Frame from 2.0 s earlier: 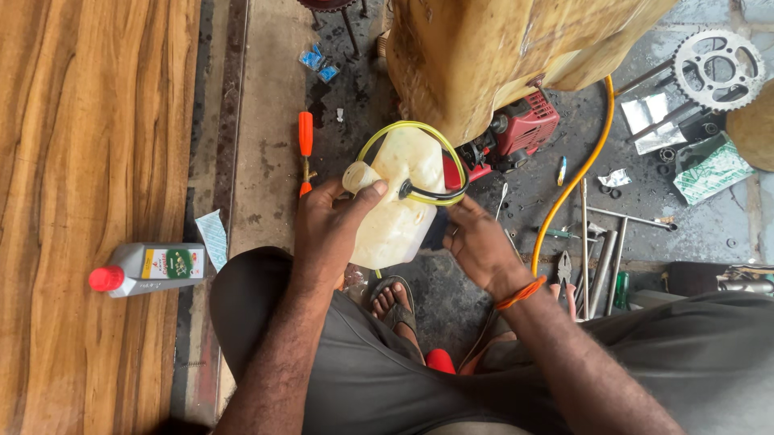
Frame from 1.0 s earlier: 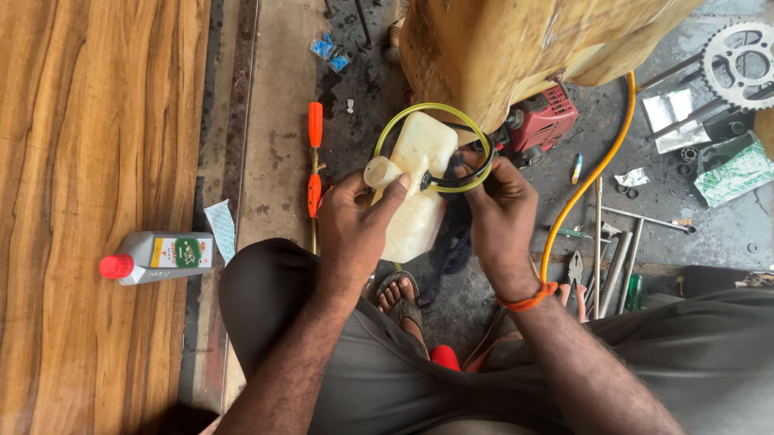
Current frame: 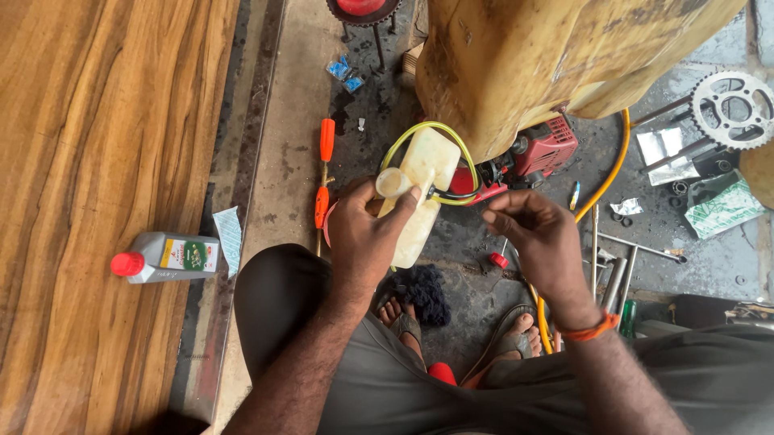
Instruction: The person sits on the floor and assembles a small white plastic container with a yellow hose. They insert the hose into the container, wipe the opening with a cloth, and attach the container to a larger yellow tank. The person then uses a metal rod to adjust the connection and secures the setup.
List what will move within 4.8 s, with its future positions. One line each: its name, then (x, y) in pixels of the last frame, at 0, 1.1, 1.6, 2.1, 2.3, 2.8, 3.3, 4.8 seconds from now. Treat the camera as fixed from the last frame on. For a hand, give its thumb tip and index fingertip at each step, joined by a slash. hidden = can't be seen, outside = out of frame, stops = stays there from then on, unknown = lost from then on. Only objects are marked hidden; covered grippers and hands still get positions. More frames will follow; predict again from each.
small white plastic container: (418, 196) (442, 208) (421, 196) (444, 202) (474, 198) (561, 260) (571, 294) (598, 152)
thin yellow-green hose: (440, 126) (460, 148) (438, 128) (411, 133) (430, 239) (532, 197) (529, 238) (533, 222)
left hand: (414, 192)/(407, 187) (440, 213)/(426, 205) (417, 193)/(407, 192) (436, 205)/(421, 189) (429, 208)/(426, 191) (458, 239)/(445, 159) (504, 241)/(504, 240) (562, 193)/(544, 164)
right hand: (490, 216)/(491, 209) (455, 233)/(467, 222) (418, 265)/(460, 212) (433, 262)/(478, 206) (483, 256)/(510, 198) (608, 311)/(601, 229) (632, 345)/(618, 250) (638, 168)/(652, 110)

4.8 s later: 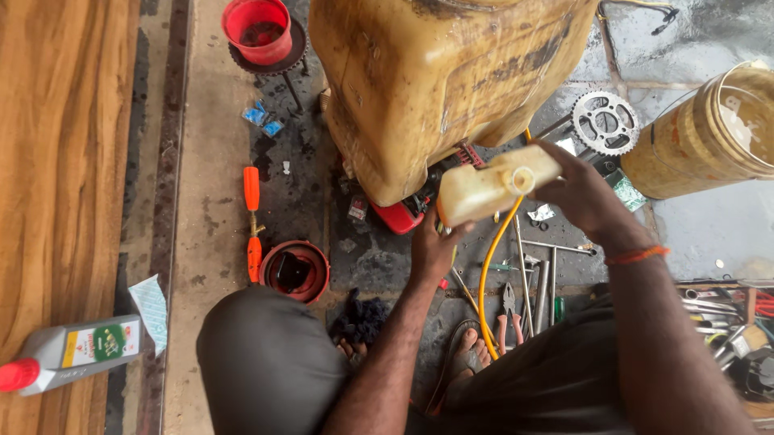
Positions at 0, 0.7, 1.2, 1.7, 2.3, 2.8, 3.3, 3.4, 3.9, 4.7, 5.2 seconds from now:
small white plastic container: (496, 185) (482, 155) (482, 156) (482, 154) (481, 155) (482, 153) (485, 154) (484, 154) (486, 156) (481, 154) (478, 155)
thin yellow-green hose: (453, 254) (458, 219) (459, 214) (459, 212) (443, 204) (430, 197) (431, 198) (431, 199) (431, 199) (458, 209) (461, 215)
left hand: (473, 224)/(455, 198) (465, 194)/(439, 172) (466, 191)/(440, 177) (465, 192)/(440, 179) (462, 189)/(439, 178) (462, 187)/(435, 174) (458, 188)/(433, 173) (456, 192)/(433, 175) (453, 193)/(430, 178) (464, 187)/(435, 174) (466, 188)/(439, 176)
right hand: (529, 197)/(531, 146) (512, 155)/(525, 113) (504, 203)/(513, 211) (508, 195)/(510, 198) (478, 239)/(480, 242) (462, 253)/(464, 258) (458, 250)/(458, 255) (467, 247)/(459, 251) (454, 242)/(460, 237) (494, 173)/(491, 177) (477, 167)/(477, 172)

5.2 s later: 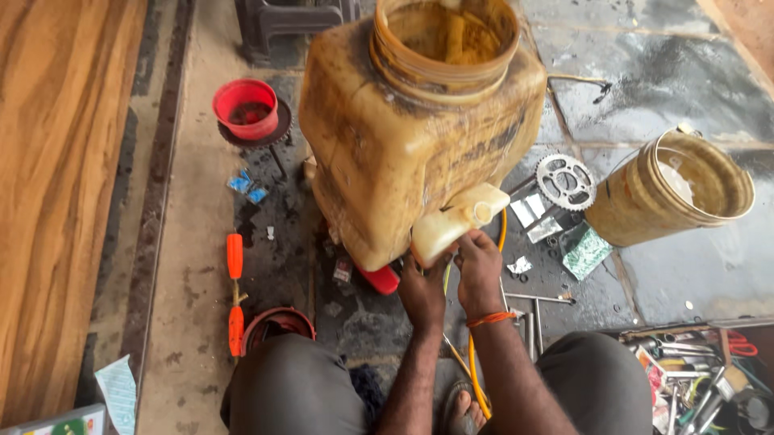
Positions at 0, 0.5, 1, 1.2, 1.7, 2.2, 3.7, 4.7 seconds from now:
right hand: (458, 231)/(458, 236) (459, 232)/(459, 233) (457, 234)/(455, 237) (458, 233)/(457, 236) (458, 232)/(452, 233) (459, 231)/(455, 231) (480, 243)/(474, 235) (457, 229)/(455, 225)

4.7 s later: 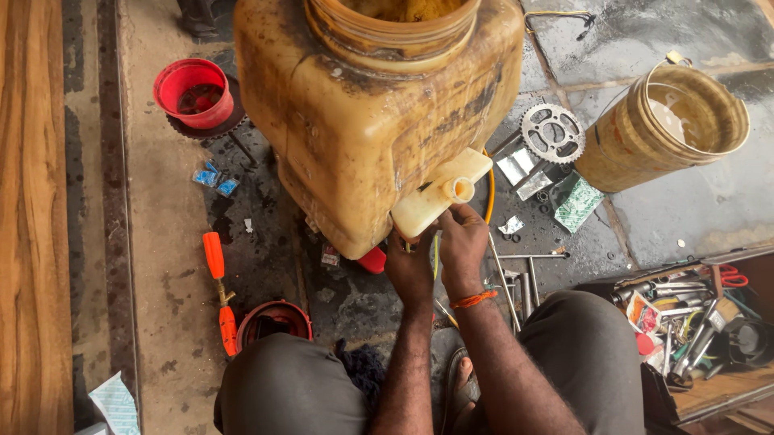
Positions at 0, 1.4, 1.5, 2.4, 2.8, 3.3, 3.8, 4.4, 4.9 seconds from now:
thin yellow-green hose: (435, 256) (434, 256) (435, 257) (436, 256) (442, 279) (442, 284) (440, 277) (437, 270) (433, 254)
left hand: (434, 226)/(405, 213) (433, 227)/(405, 217) (433, 226)/(403, 215) (433, 227)/(409, 219) (432, 226)/(417, 212) (436, 225)/(421, 215) (423, 227)/(407, 215) (431, 224)/(405, 212) (429, 225)/(401, 212)

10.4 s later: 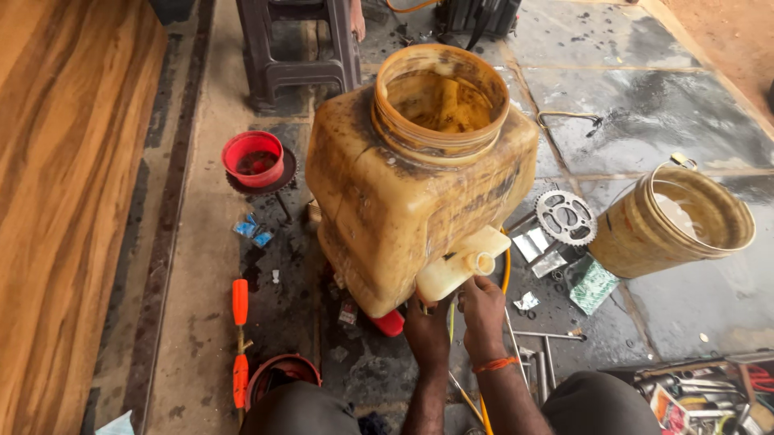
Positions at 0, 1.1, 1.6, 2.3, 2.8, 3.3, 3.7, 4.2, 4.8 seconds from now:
right hand: (463, 274)/(454, 279) (459, 277)/(457, 274) (463, 274)/(455, 276) (466, 280)/(456, 288) (473, 278)/(462, 283) (472, 279)/(459, 282) (476, 282)/(464, 285) stops

